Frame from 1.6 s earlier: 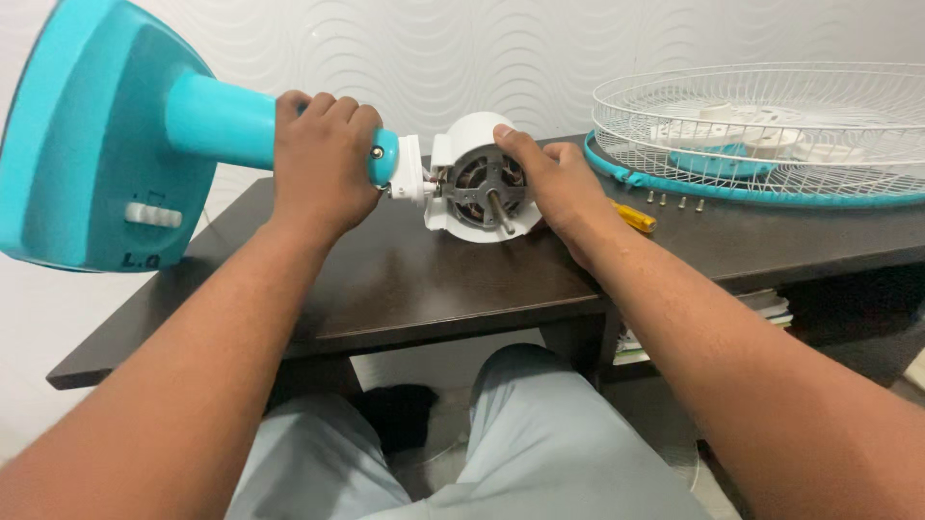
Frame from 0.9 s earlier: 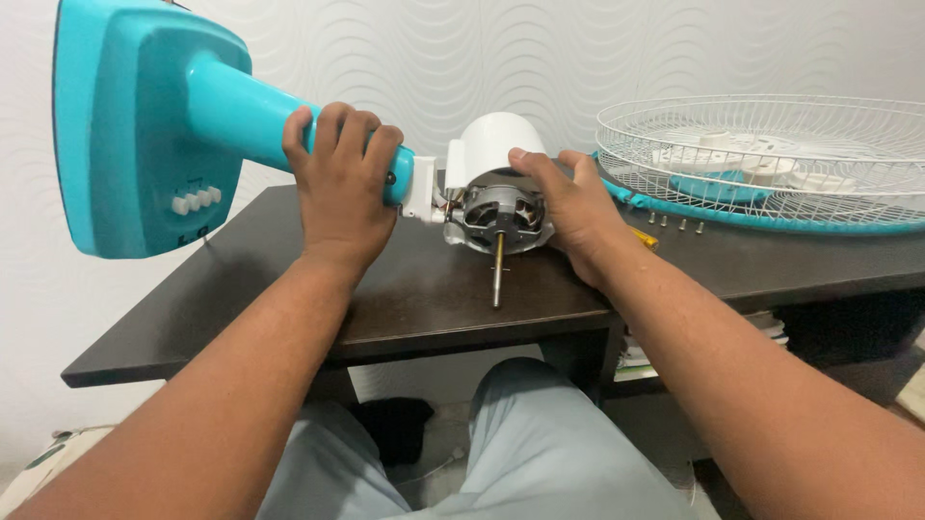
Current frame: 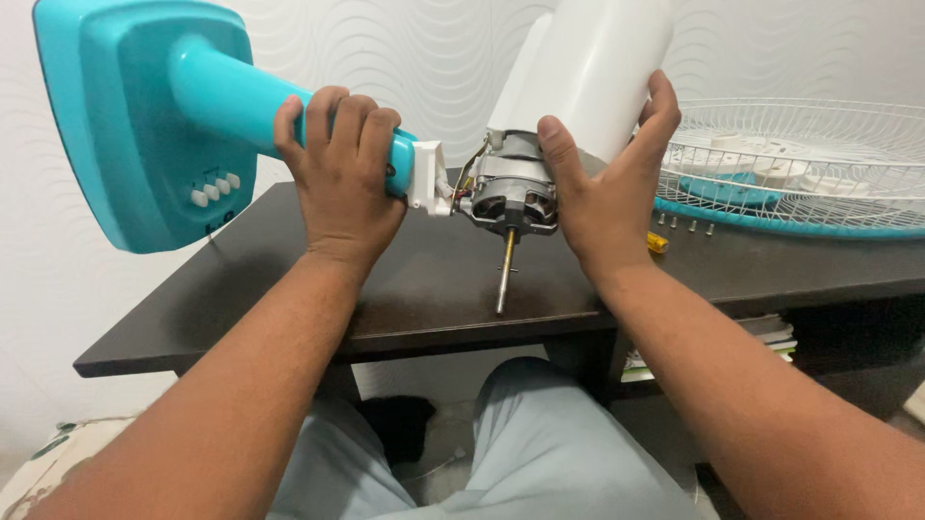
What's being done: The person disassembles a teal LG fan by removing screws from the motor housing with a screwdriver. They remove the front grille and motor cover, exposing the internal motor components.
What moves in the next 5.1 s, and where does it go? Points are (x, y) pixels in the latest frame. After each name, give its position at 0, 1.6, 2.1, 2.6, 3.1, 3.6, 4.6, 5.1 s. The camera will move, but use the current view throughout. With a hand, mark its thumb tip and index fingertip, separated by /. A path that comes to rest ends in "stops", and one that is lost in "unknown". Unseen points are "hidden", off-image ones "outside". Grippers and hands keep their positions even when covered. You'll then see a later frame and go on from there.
teal fan body with motor: (249, 110) (280, 137) (267, 148) (271, 150) (299, 153) (330, 151) (418, 138) (424, 139)
white plastic motor cover: (590, 72) (911, 107) stops
left hand: (401, 163)/(394, 128) (380, 185)/(396, 138) (372, 193)/(383, 150) (380, 203)/(394, 151) (403, 212)/(400, 149) (398, 208)/(332, 149) (437, 251)/(447, 185) (420, 254)/(437, 184)
right hand: (548, 125)/(659, 81) (911, 70)/outside (600, 166)/(623, 137) (512, 259)/(529, 187) (504, 266)/(520, 212) (529, 249)/(551, 161) (528, 248)/(547, 193) (531, 250)/(533, 191)

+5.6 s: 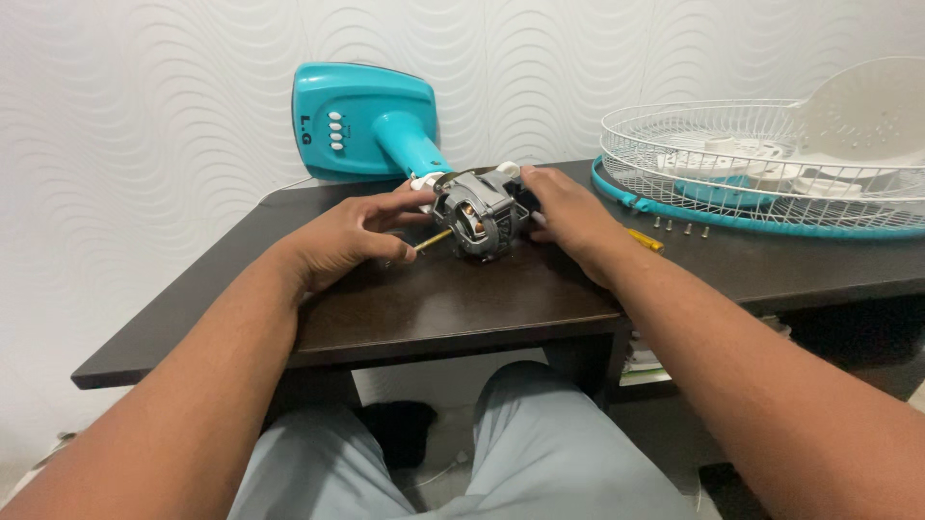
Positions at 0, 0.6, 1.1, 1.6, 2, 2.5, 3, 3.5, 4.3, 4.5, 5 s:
left hand: (405, 260)/(432, 195) (399, 271)/(401, 259) (406, 254)/(398, 272) (422, 261)/(413, 261) (399, 240)/(400, 246) (410, 264)/(427, 235) (404, 248)/(411, 218) (402, 241)/(411, 236) (403, 243)/(405, 247) (410, 241)/(416, 250) (417, 261)/(415, 284)
right hand: (527, 172)/(521, 181) (517, 176)/(537, 202) (514, 179)/(531, 214) (525, 182)/(537, 222) (523, 187)/(535, 224) stops

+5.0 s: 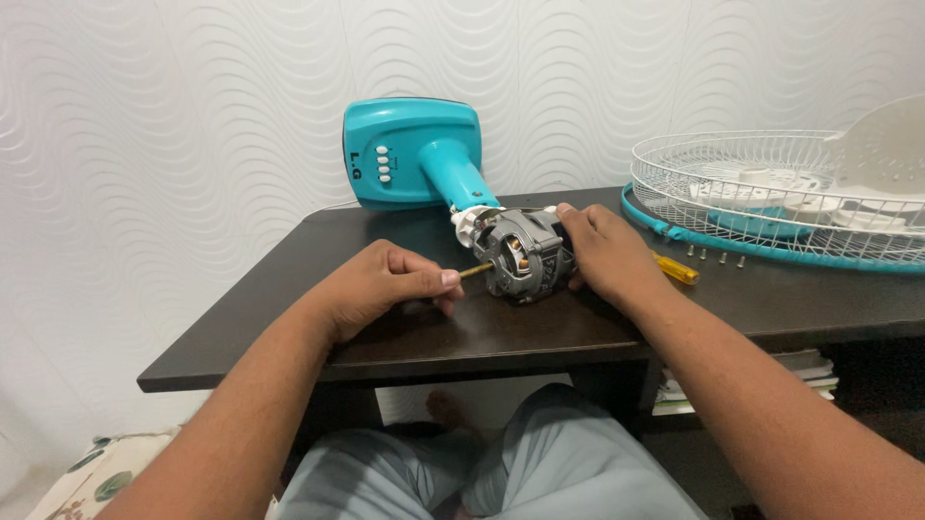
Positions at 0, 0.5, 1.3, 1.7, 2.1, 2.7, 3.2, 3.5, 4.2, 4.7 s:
left hand: (459, 277)/(455, 299) (455, 261)/(447, 292) (442, 270)/(431, 254) (435, 253)/(443, 239) (445, 265)/(451, 254) (438, 263)/(439, 252) (439, 249)/(446, 240) (446, 264)/(454, 254) (447, 247)/(453, 253) (447, 256)/(452, 261)

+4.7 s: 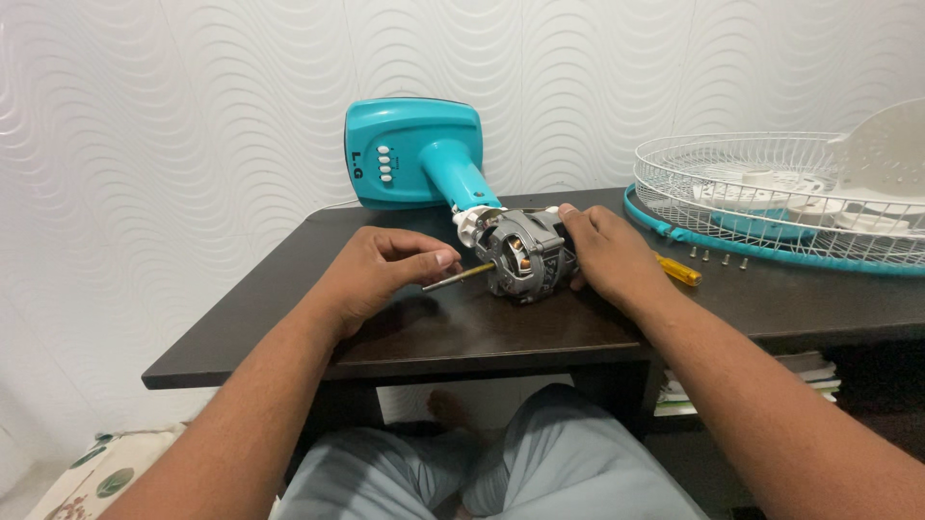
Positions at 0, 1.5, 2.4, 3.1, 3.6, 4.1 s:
left hand: (448, 257)/(453, 262) (459, 270)/(455, 295) (432, 292)/(451, 298) (424, 295)/(444, 303) (425, 290)/(446, 297) (457, 283)/(463, 280)

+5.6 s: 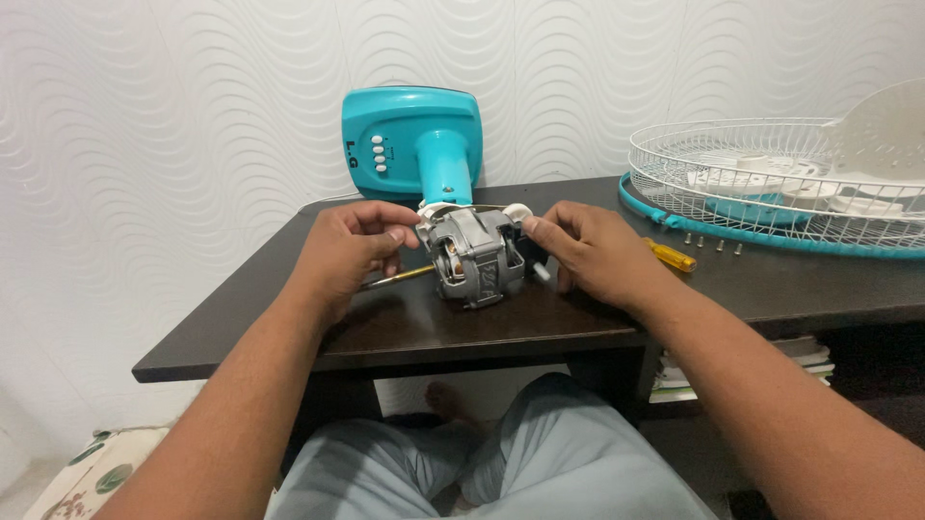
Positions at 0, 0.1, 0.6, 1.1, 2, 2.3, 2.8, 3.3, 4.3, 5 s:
teal fan body with motor: (445, 173) (440, 174) (438, 265) (435, 155) (415, 154) (415, 157) stops
yellow-handled screwdriver: (666, 254) (666, 254) (666, 254) (687, 261) (550, 251) (546, 247) (545, 253) (542, 252) (544, 245) (542, 252)
left hand: (404, 234)/(416, 224) (396, 217)/(404, 215) (507, 182)/(466, 209) (523, 215)/(487, 228) (496, 198)/(491, 210) (521, 202)/(490, 210) (516, 212)/(492, 214) (515, 218)/(495, 217) (514, 215)/(493, 218) (514, 221)/(489, 220)
right hand: (527, 224)/(542, 249) (518, 233)/(536, 257) (513, 229)/(518, 263) (590, 255)/(603, 246) (551, 253)/(544, 262) (548, 264)/(554, 262) (546, 267)/(555, 267) (546, 268)/(555, 268) (546, 269)/(559, 267) (544, 246)/(538, 268)

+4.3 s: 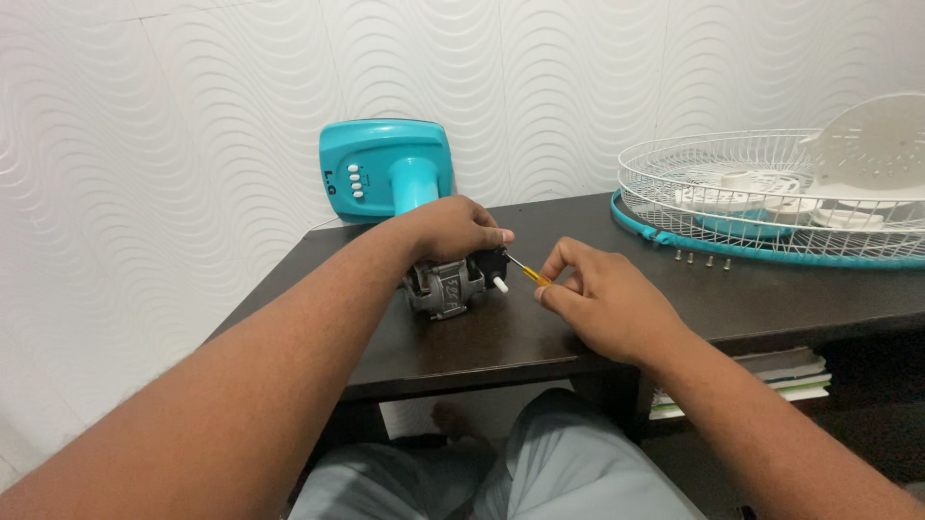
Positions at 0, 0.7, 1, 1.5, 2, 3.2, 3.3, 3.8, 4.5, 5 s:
right hand: (542, 294)/(556, 291) (539, 272)/(536, 293) (545, 280)/(540, 305) (533, 277)/(541, 267) (541, 283)/(545, 278) (573, 272)/(550, 295) (570, 272)/(546, 292) (564, 274)/(543, 290) (560, 278)/(540, 289) (544, 292)/(543, 290)

